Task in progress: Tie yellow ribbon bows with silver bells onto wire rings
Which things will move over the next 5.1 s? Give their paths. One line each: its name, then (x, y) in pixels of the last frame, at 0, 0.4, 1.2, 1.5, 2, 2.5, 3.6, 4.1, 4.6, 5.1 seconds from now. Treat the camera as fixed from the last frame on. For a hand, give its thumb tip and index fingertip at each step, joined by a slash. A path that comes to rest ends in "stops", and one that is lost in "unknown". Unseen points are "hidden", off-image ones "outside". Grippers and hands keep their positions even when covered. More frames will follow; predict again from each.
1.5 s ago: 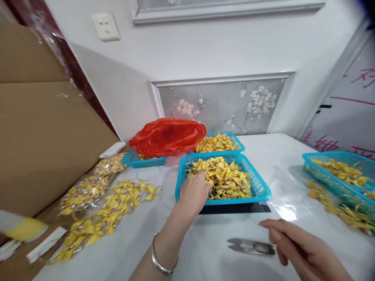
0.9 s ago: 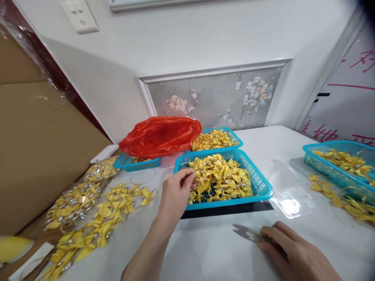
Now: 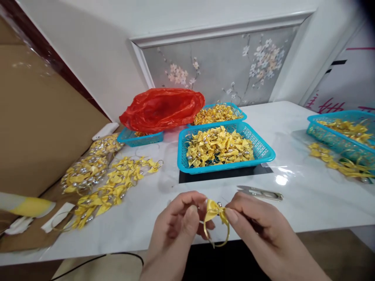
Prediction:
yellow ribbon bow with silver bell and gold loop: (216, 214) (213, 219) (207, 205) (204, 207) (204, 204) (208, 200) (210, 206) (204, 200) (204, 201) (209, 211)
left hand: (197, 202)/(205, 202) (207, 208)/(211, 216) (183, 201)/(185, 201) (202, 200)/(198, 203) (201, 196)/(202, 208) (200, 194)/(201, 206) (204, 189)/(202, 209) (199, 191)/(193, 191) (206, 207)/(203, 199) (210, 213)/(204, 210)
right hand: (227, 210)/(230, 234) (233, 207)/(230, 232) (210, 210)/(214, 219) (212, 208)/(212, 221) (212, 202)/(210, 214) (214, 189)/(215, 205) (217, 193)/(211, 206) (208, 201)/(206, 215) (207, 193)/(213, 217) (212, 195)/(220, 217)

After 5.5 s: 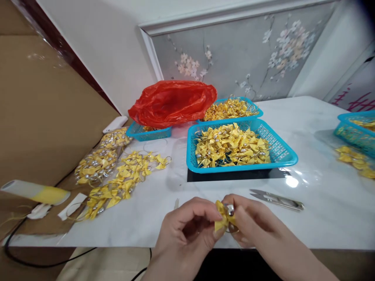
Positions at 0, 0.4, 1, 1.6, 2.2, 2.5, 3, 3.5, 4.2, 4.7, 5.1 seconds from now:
yellow ribbon bow with silver bell and gold loop: (226, 217) (219, 212) (222, 216) (218, 216) (217, 207) (215, 206) (221, 208) (220, 214) (217, 211) (220, 215) (219, 210)
left hand: (225, 223)/(222, 226) (217, 233)/(213, 210) (220, 207)/(216, 225) (217, 206)/(216, 217) (209, 200)/(211, 208) (210, 200)/(213, 205) (205, 203)/(204, 195) (220, 205)/(218, 220) (216, 206)/(214, 210) (224, 211)/(212, 204) (223, 212)/(214, 198)
right hand: (231, 202)/(226, 229) (225, 209)/(226, 229) (225, 207)/(228, 232) (220, 209)/(218, 220) (226, 208)/(223, 196) (230, 215)/(224, 223) (226, 199)/(229, 214) (219, 208)/(220, 222) (218, 194)/(220, 214) (214, 200)/(217, 219) (223, 208)/(230, 225)

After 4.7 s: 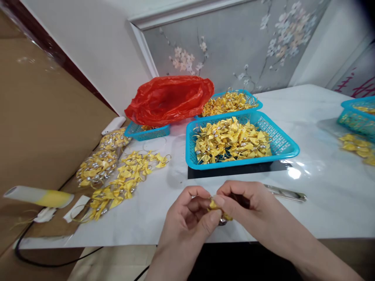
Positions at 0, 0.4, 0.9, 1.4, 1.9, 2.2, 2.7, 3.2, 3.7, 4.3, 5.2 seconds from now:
yellow ribbon bow with silver bell and gold loop: (220, 211) (219, 207) (221, 217) (221, 219) (220, 223) (220, 222) (216, 218) (222, 220) (217, 221) (215, 221) (214, 218)
left hand: (224, 208)/(212, 200) (223, 209)/(213, 194) (227, 231)/(221, 205) (222, 227)/(219, 217) (221, 228)/(219, 218) (219, 227)/(217, 216) (222, 237)/(217, 210) (215, 216)/(221, 216) (212, 214)/(216, 212) (228, 246)/(220, 217) (216, 227)/(208, 211)
right hand: (213, 196)/(217, 215) (223, 204)/(230, 220) (221, 210)/(230, 227) (220, 205)/(231, 226) (217, 209)/(231, 226) (216, 208)/(230, 227) (220, 204)/(232, 225) (218, 206)/(231, 227) (211, 208)/(226, 231) (219, 204)/(230, 228) (222, 205)/(223, 224)

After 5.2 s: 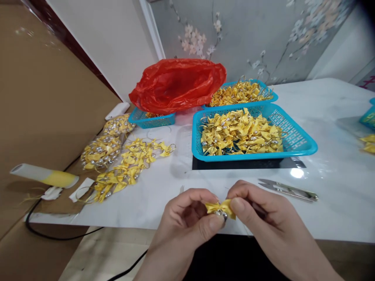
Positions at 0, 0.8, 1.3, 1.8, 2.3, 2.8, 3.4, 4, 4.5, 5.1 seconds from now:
yellow ribbon bow with silver bell and gold loop: (221, 209) (222, 193) (223, 199) (221, 203) (220, 198) (219, 197) (205, 194) (208, 202) (196, 201) (207, 195)
left hand: (224, 218)/(216, 202) (221, 192)/(216, 184) (224, 195)/(210, 174) (226, 209)/(224, 186) (224, 200)/(212, 187) (220, 196)/(206, 184) (207, 203)/(207, 187) (216, 211)/(204, 199) (205, 206)/(202, 187) (210, 210)/(200, 185)
right hand: (230, 196)/(230, 216) (232, 199)/(233, 208) (233, 197)/(237, 212) (226, 194)/(232, 210) (225, 189)/(222, 194) (218, 177)/(216, 191) (237, 212)/(228, 211) (254, 184)/(235, 177) (251, 196)/(234, 215) (244, 193)/(220, 203)

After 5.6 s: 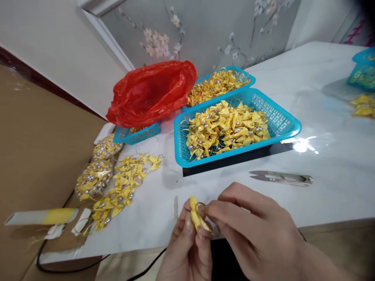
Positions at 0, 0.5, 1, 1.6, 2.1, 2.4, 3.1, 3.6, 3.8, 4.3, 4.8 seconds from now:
yellow ribbon bow with silver bell and gold loop: (197, 215) (211, 225) (214, 229) (217, 220) (219, 222) (221, 228) (223, 226) (223, 227) (224, 226) (219, 226) (219, 228)
left hand: (203, 221)/(191, 207) (202, 225)/(198, 224) (220, 240)/(204, 229) (208, 219)/(210, 219) (206, 218)/(211, 218) (209, 219)/(212, 220) (210, 216)/(217, 224) (212, 216)/(217, 225) (212, 216)/(218, 225) (222, 236)/(213, 231) (221, 234)/(215, 230)
right hand: (221, 211)/(204, 219) (227, 217)/(213, 227) (232, 221)/(214, 228) (228, 226)/(214, 232) (234, 224)/(215, 226) (236, 222)/(219, 229) (236, 219)/(221, 229) (234, 219)/(221, 229) (234, 217)/(221, 225) (236, 216)/(214, 220) (234, 214)/(220, 223)

